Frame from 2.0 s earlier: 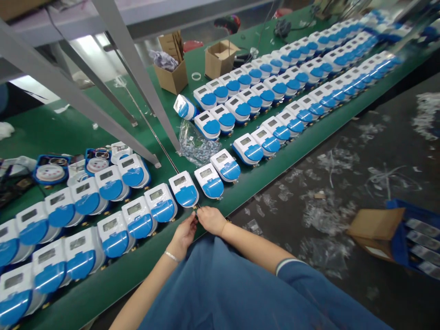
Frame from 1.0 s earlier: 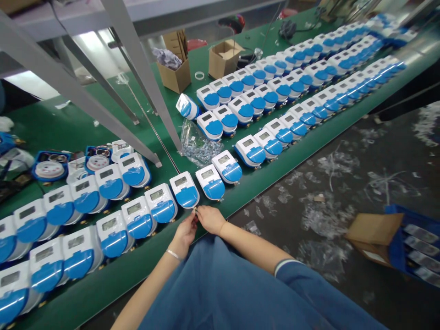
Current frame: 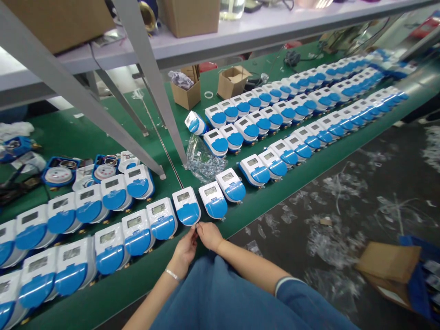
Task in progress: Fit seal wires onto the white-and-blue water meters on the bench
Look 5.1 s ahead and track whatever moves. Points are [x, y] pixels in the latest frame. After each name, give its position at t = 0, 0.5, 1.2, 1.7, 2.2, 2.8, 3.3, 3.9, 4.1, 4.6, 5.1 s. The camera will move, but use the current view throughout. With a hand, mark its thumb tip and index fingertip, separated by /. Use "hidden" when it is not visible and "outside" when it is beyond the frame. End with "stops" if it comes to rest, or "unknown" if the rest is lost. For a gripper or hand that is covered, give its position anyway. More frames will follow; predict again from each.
green seal wire with clear tag: hidden hidden [202, 163] [185, 223] [175, 253] [168, 263] [168, 243] stops
left hand: [195, 227]/[194, 228] [191, 237]/[192, 234] [177, 253]/[179, 250] [179, 222]/[188, 219] [174, 255]/[175, 262] [162, 267]/[167, 268] [166, 244]/[168, 239] [166, 244]/[168, 240] [166, 243]/[167, 240] [166, 244]/[168, 240] [168, 240]/[167, 236]
right hand: [198, 225]/[198, 231] [194, 175]/[192, 175] [200, 163]/[203, 161] [187, 223]/[187, 223] [181, 256]/[177, 251] [173, 243]/[178, 243] [166, 243]/[167, 244] stops

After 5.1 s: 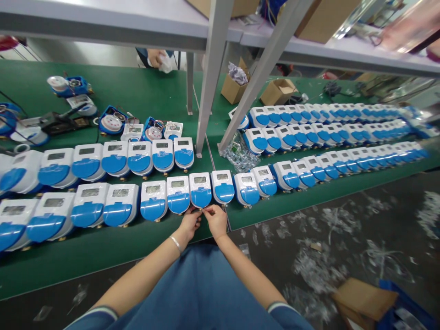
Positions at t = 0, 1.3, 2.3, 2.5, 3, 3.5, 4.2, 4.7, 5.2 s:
green seal wire with clear tag: [202, 211] [203, 224] [200, 223] [199, 226] [201, 223] [201, 224] [204, 225] [203, 222] [202, 219]
left hand: [203, 210]/[200, 207] [197, 229]/[198, 221] [197, 225]/[197, 220] [196, 227]/[197, 226] [198, 225]/[197, 225] [198, 221]/[198, 224] [202, 221]/[200, 224] [203, 218]/[201, 223] [203, 216]/[201, 220]
right hand: [206, 209]/[205, 212] [205, 221]/[207, 221] [201, 222]/[203, 222] [200, 223]/[204, 219] [205, 216]/[202, 219] [205, 224]/[204, 225] [206, 222]/[205, 228] [206, 221]/[205, 227] [205, 219]/[203, 226]

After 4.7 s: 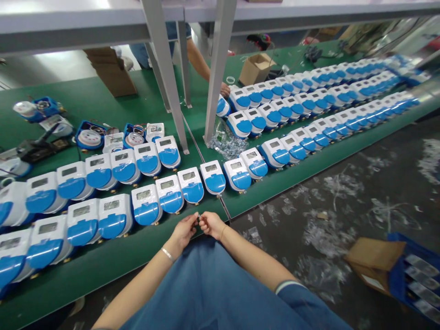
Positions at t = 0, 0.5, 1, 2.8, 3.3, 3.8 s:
green seal wire with clear tag: [199, 216] [197, 214] [198, 212] [198, 207] stops
left hand: [198, 213]/[198, 217] [198, 210]/[198, 214] [198, 209]/[197, 212] [198, 205]/[198, 205] [196, 210]/[194, 210] [197, 231]/[195, 231]

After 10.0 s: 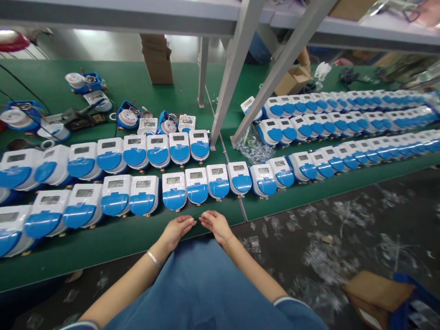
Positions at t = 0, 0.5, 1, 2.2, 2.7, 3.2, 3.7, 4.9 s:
green seal wire with clear tag: [197, 220] [194, 220] [194, 220] [199, 218] [201, 219] [201, 219] [201, 217] [199, 210]
left hand: [193, 220]/[190, 218] [191, 220]/[193, 220] [191, 220]/[192, 219] [198, 221]/[198, 222] [200, 218]/[199, 219] [202, 217]/[200, 219] [202, 215]/[200, 218] [201, 208]/[199, 211]
right hand: [203, 213]/[207, 213] [202, 213]/[206, 215] [202, 214]/[206, 215] [202, 218]/[201, 221] [205, 220]/[204, 226] [205, 220]/[206, 223] [204, 218]/[202, 226] [204, 210]/[203, 212]

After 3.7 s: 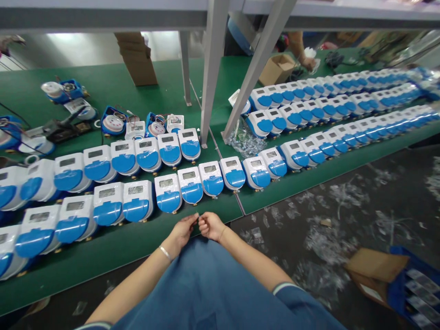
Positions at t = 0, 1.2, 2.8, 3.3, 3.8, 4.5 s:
green seal wire with clear tag: [199, 216] [196, 210] [197, 205] stops
green seal wire with clear tag: hidden hidden [216, 141] [219, 164] [211, 214] [174, 218]
left hand: [198, 214]/[197, 218] [197, 208]/[196, 211] [192, 224]/[194, 224] [218, 203]/[209, 194] [204, 226]/[204, 225] [172, 221]/[175, 220]
right hand: [201, 217]/[200, 225] [201, 210]/[199, 212] [210, 137]/[209, 136] [222, 160]/[215, 158] [222, 197]/[214, 189] [177, 218]/[178, 218]

